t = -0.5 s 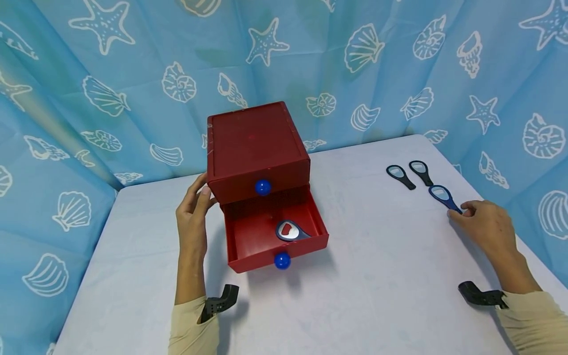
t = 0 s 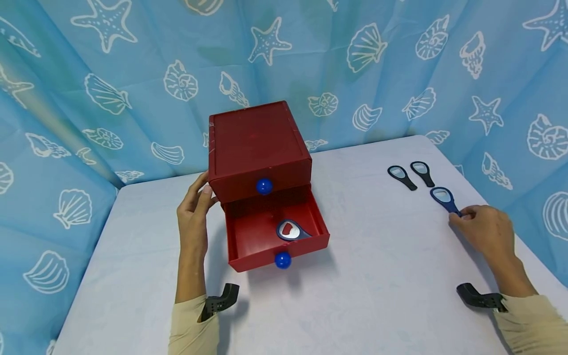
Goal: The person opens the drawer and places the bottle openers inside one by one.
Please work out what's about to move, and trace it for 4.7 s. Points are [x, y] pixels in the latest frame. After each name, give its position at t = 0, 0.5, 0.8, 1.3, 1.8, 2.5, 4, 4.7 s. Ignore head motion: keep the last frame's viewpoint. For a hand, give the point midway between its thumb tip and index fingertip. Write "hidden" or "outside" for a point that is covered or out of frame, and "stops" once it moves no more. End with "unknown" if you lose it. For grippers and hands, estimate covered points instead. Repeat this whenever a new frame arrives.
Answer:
blue bottle opener: [446, 200] [437, 197] [427, 199] [396, 200] [375, 204] [344, 211] [301, 216] [291, 225]
right hand: [453, 217] [448, 212] [439, 214] [412, 216] [395, 219] [368, 225] [327, 230] [306, 266]

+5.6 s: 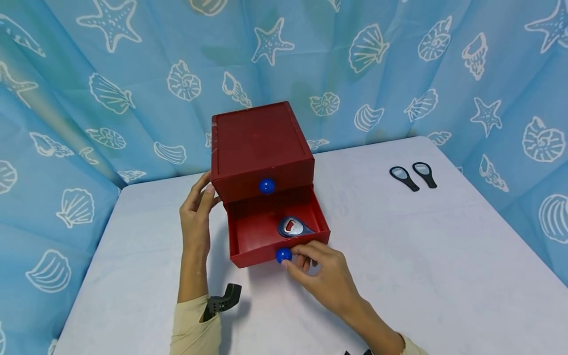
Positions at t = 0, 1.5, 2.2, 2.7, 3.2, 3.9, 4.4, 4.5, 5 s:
red drawer with blue knob: [278, 230] [277, 228] [276, 226] [276, 224] [275, 222] [275, 221] stops
right hand: [292, 258] [290, 252] [290, 249] [288, 246] [289, 244] [287, 240] [287, 238] stops

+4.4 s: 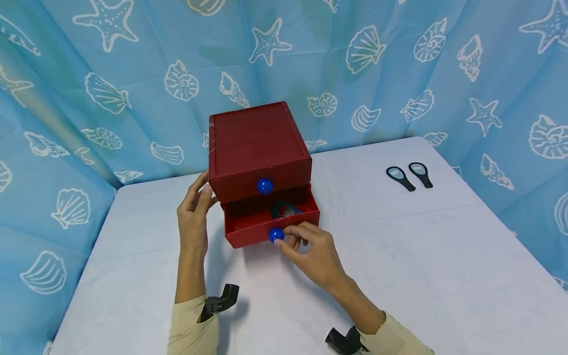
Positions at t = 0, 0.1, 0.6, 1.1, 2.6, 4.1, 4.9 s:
red drawer with blue knob: [272, 220] [272, 219] [271, 218] [270, 217] [268, 211] [267, 208] [267, 206]
right hand: [285, 238] [284, 238] [284, 236] [283, 234] [280, 223] [279, 217] [279, 214]

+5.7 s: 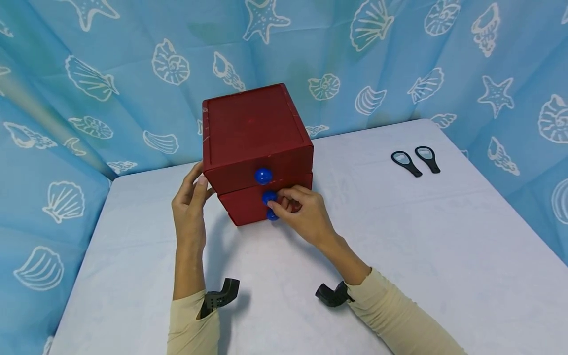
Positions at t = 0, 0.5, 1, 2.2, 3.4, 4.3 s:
red drawer with blue knob: [264, 213] [268, 213] [270, 214] [274, 223] [278, 236] [280, 240]
right hand: [279, 204] [285, 217] [282, 225] [287, 243] [293, 266] [298, 278]

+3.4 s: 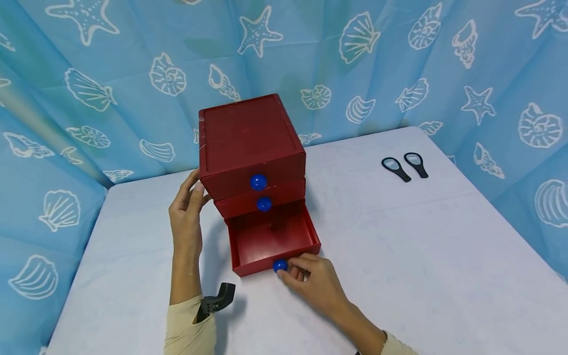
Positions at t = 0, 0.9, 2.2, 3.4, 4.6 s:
black bottle opener: [396, 169] [396, 169] [396, 169] [394, 168] [364, 188]
right hand: [287, 269] [292, 280] [404, 180] [405, 180] [380, 199]

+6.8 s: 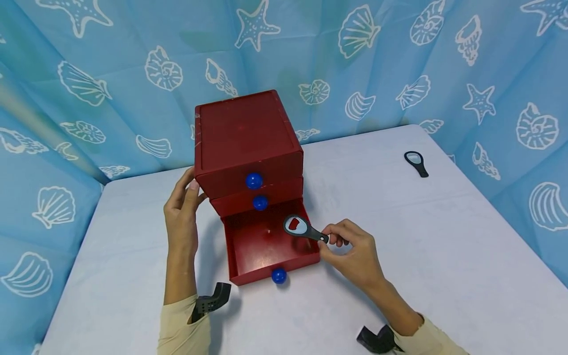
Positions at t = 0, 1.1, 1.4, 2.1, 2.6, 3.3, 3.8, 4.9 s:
black bottle opener: [304, 229] [294, 245] stops
black bottle opener: [416, 163] [416, 163] [416, 163] [418, 162] [418, 163] [413, 164] [401, 172] [368, 192]
right hand: [324, 238] [368, 201] [394, 187] [420, 174] [422, 176] [422, 176] [412, 183] [384, 204]

